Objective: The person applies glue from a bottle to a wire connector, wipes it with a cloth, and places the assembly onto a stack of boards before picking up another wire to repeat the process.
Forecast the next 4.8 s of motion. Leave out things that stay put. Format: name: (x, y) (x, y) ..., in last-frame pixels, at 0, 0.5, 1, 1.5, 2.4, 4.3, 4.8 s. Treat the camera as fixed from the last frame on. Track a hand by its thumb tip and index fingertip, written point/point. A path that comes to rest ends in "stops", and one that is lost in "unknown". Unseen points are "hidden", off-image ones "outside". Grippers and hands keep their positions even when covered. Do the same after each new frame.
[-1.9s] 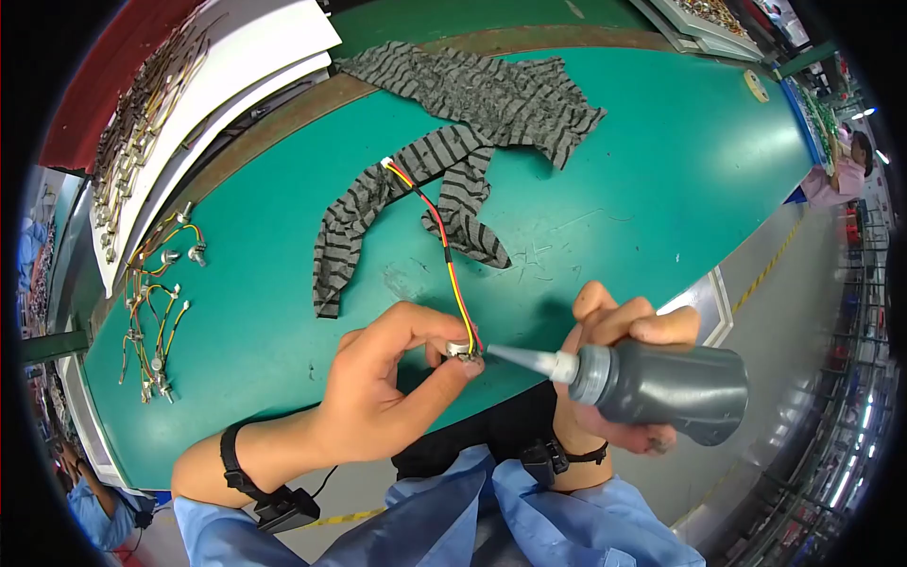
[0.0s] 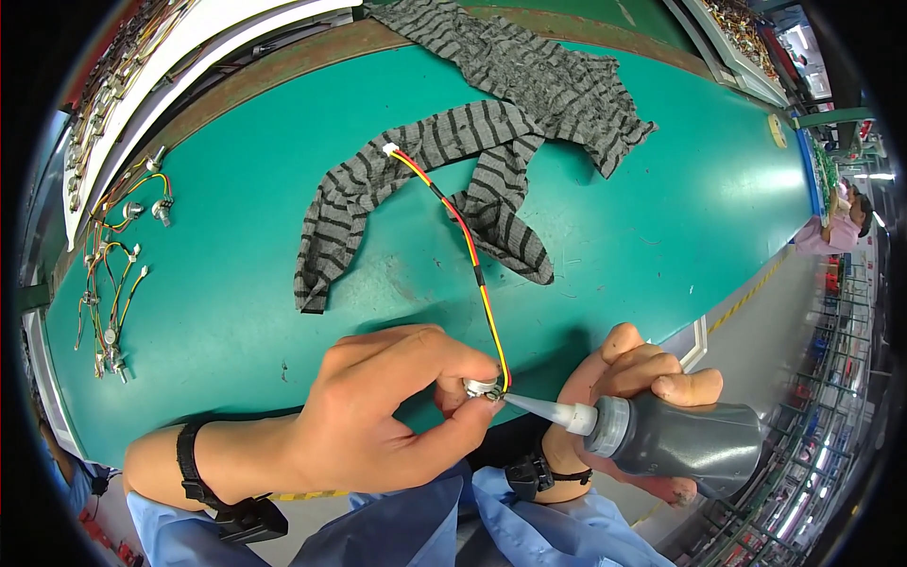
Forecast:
red and yellow wire with metal potentiometer: (478, 272) (469, 273) (467, 274) (469, 273) (468, 275) (445, 280) (456, 286)
left hand: (476, 403)/(487, 366) (473, 407)/(480, 374) (473, 407)/(481, 376) (478, 409)/(480, 375) (480, 410)/(482, 381) (452, 419)/(455, 383) (457, 428)/(462, 393)
right hand: (673, 524)/(669, 386) (679, 523)/(664, 387) (667, 525)/(659, 388) (664, 527)/(665, 392) (669, 520)/(669, 388) (649, 534)/(666, 394) (646, 543)/(672, 399)

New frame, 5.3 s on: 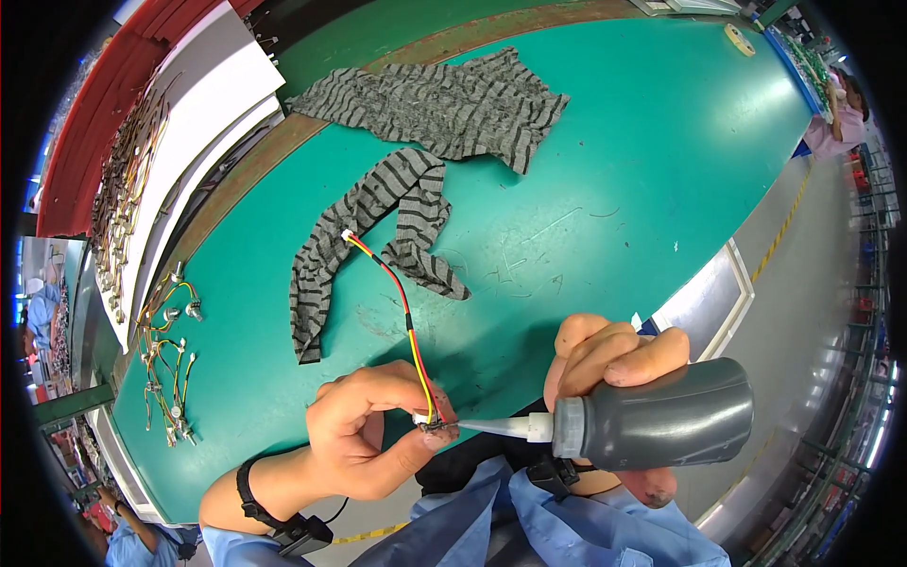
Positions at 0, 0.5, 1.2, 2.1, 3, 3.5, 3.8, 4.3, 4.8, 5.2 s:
dark glue bottle with nozzle: (645, 421) (635, 422) (640, 419) (635, 422) (670, 396) (587, 227) (476, 175) (713, 122) (665, 242) (630, 248)
red and yellow wire with metal potentiometer: (410, 322) (408, 322) (407, 323) (413, 324) (374, 323) (253, 212) (319, 196) (320, 187) (141, 198) (100, 182)
narrow grey striped cloth: (377, 187) (377, 187) (377, 187) (377, 187) (377, 187) (377, 187) (387, 199) (429, 188) (388, 202) (388, 202)
left hand: (443, 434)/(433, 405) (441, 434)/(425, 404) (439, 435)/(415, 402) (441, 436)/(422, 406) (403, 427)/(384, 396) (315, 292)/(300, 261) (338, 278)/(335, 252) (344, 271)/(340, 247) (176, 299)/(168, 269) (105, 244)/(108, 222)
right hand: (643, 526)/(627, 367) (629, 526)/(611, 373) (636, 521)/(621, 368) (629, 528)/(613, 370) (696, 483)/(659, 338) (473, 282)/(521, 207) (390, 218)/(432, 185) (638, 144)/(666, 142) (636, 233)/(639, 223) (603, 245)/(611, 225)

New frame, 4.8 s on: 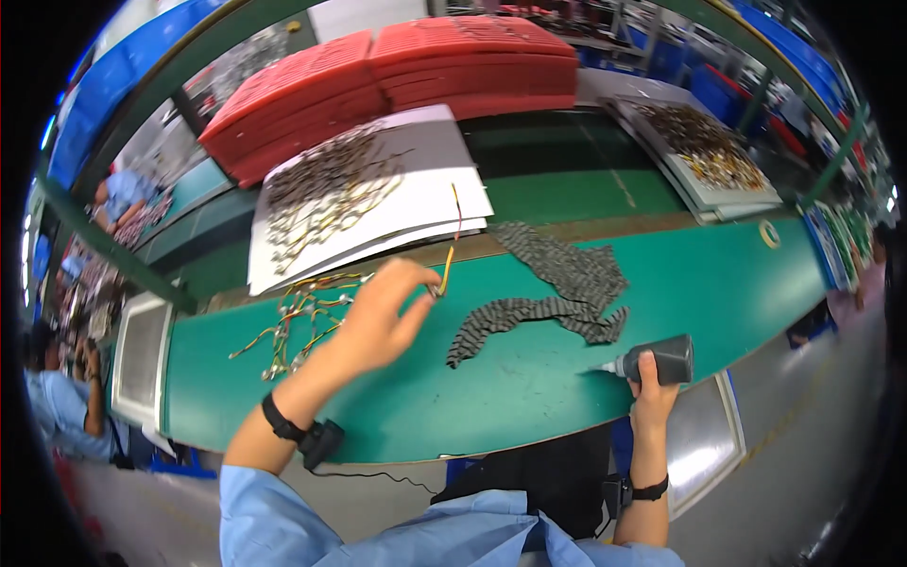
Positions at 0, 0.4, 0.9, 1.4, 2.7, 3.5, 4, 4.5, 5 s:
dark glue bottle with nozzle: (655, 361) (638, 367) (642, 372) (659, 377) (616, 490) (618, 499) (617, 508) (608, 510) (604, 508)
red and yellow wire with metal potentiometer: (453, 244) (379, 194) (386, 200) (379, 203) stops
left hand: (421, 295)/(430, 280) (338, 225)/(349, 215) (342, 228)/(347, 217) (394, 354)/(394, 346) (527, 516)/(538, 522) (551, 533)/(527, 547) (545, 527)/(527, 553) (548, 544)/(534, 552) (537, 535)/(532, 540)
right hand: (640, 353)/(645, 352) (624, 362)/(631, 354) (624, 366)/(636, 355) (654, 370)/(643, 363) (658, 490)/(605, 459) (658, 504)/(611, 472) (654, 519)/(613, 479) (640, 516)/(604, 477) (637, 519)/(594, 477)

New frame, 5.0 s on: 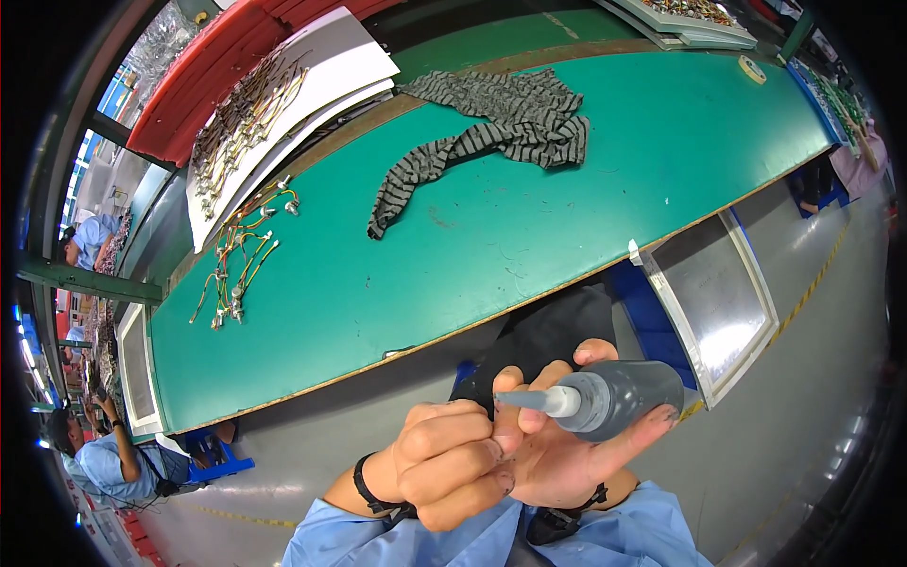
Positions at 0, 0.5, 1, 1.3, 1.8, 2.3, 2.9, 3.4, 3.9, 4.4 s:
dark glue bottle with nozzle: (616, 398) (624, 390) (616, 404) (612, 416) (583, 406) (550, 393) (547, 339) (547, 319) (559, 298) (584, 308)
red and yellow wire with metal potentiometer: (278, 191) (278, 191) (278, 191) (278, 191) (278, 191) (278, 191) (278, 191) (284, 197) (290, 204) (369, 284)
left hand: (519, 451)/(504, 462) (507, 437)/(449, 470) (472, 417)/(435, 463) (463, 407)/(445, 446) (454, 382)/(429, 422) (455, 367)/(413, 387) (301, 273)/(305, 270) (299, 222)/(285, 211) (295, 234)/(288, 227) (410, 334)/(415, 309)
right hand: (671, 413)/(589, 348) (685, 408)/(601, 337) (677, 437)/(603, 343) (659, 454)/(591, 339) (629, 453)/(585, 334) (596, 435)/(547, 324) (602, 342)/(521, 288) (593, 312)/(516, 275) (596, 286)/(520, 261) (638, 316)/(556, 279)

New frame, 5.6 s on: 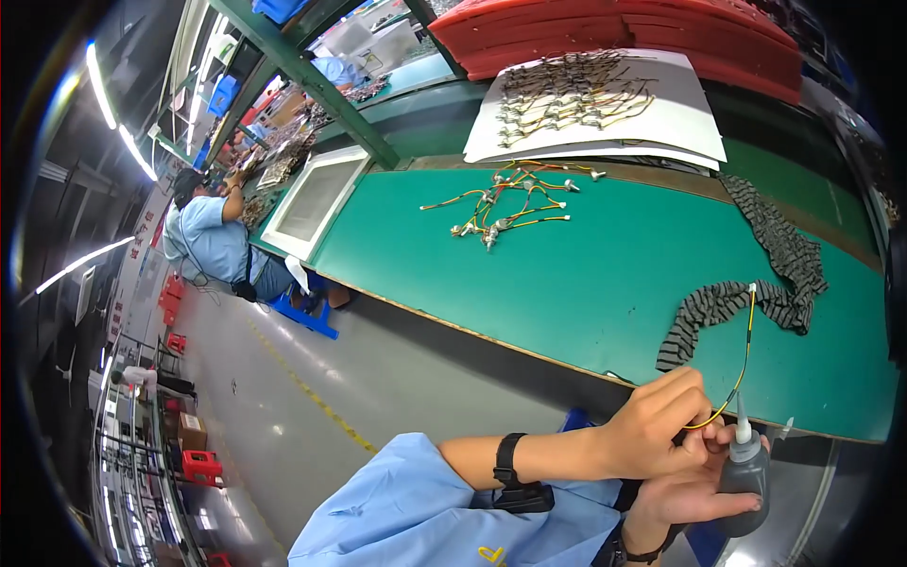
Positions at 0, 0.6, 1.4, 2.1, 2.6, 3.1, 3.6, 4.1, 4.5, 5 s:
dark glue bottle with nozzle: (744, 479) (747, 473) (740, 489) (743, 495) stops
red and yellow wire with metal potentiometer: (745, 361) (735, 374) (762, 388) (766, 377) (763, 370) (758, 369) (755, 373) (761, 381) (743, 392) (746, 372)
left hand: (693, 425)/(691, 418) (676, 435)/(675, 431) (687, 434)/(692, 432) (673, 446)/(668, 442) (674, 457)/(664, 436) (673, 459)/(658, 440) (680, 454)/(689, 445) (697, 445)/(699, 440) (679, 450)/(664, 443) (664, 458)/(647, 456)
right hand: (756, 508)/(759, 427) (764, 508)/(763, 428) (754, 529)/(763, 442) (748, 541)/(763, 449) (747, 538)/(762, 448) (747, 536)/(761, 444) (756, 530)/(768, 438) (747, 539)/(764, 450) (753, 532)/(768, 446) (748, 543)/(767, 449)

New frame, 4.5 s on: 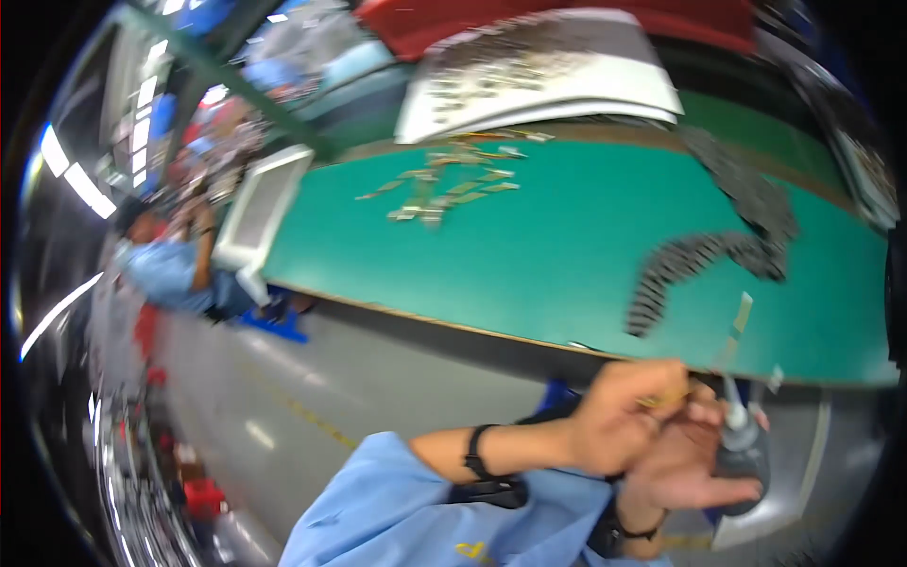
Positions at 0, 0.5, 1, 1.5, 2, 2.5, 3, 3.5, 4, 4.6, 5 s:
dark glue bottle with nozzle: (740, 456) (739, 460) (746, 469) (747, 490) (741, 497) (731, 496) (751, 485) (752, 490) (744, 490) stops
red and yellow wire with metal potentiometer: (727, 357) (681, 340) (689, 346) (683, 350) (682, 366) (679, 368) (688, 366) (687, 378) (709, 386) (714, 398) (718, 406)
left hand: (663, 421)/(646, 415) (647, 436)/(628, 434) (661, 439)/(659, 444) (672, 445)/(673, 439) (680, 447)/(675, 436) (676, 439)/(678, 432) (677, 455)/(682, 440) (677, 477)/(683, 464) (677, 443)/(690, 430) (675, 453)/(689, 437) (679, 449)/(686, 440)
right hand: (754, 495)/(759, 405) (751, 506)/(758, 408) (748, 519)/(767, 419) (722, 546)/(780, 453) (686, 549)/(775, 465) (676, 543)/(764, 467) (738, 543)/(773, 447) (749, 545)/(778, 452) (701, 537)/(774, 462) (684, 541)/(768, 470) (719, 528)/(763, 460)

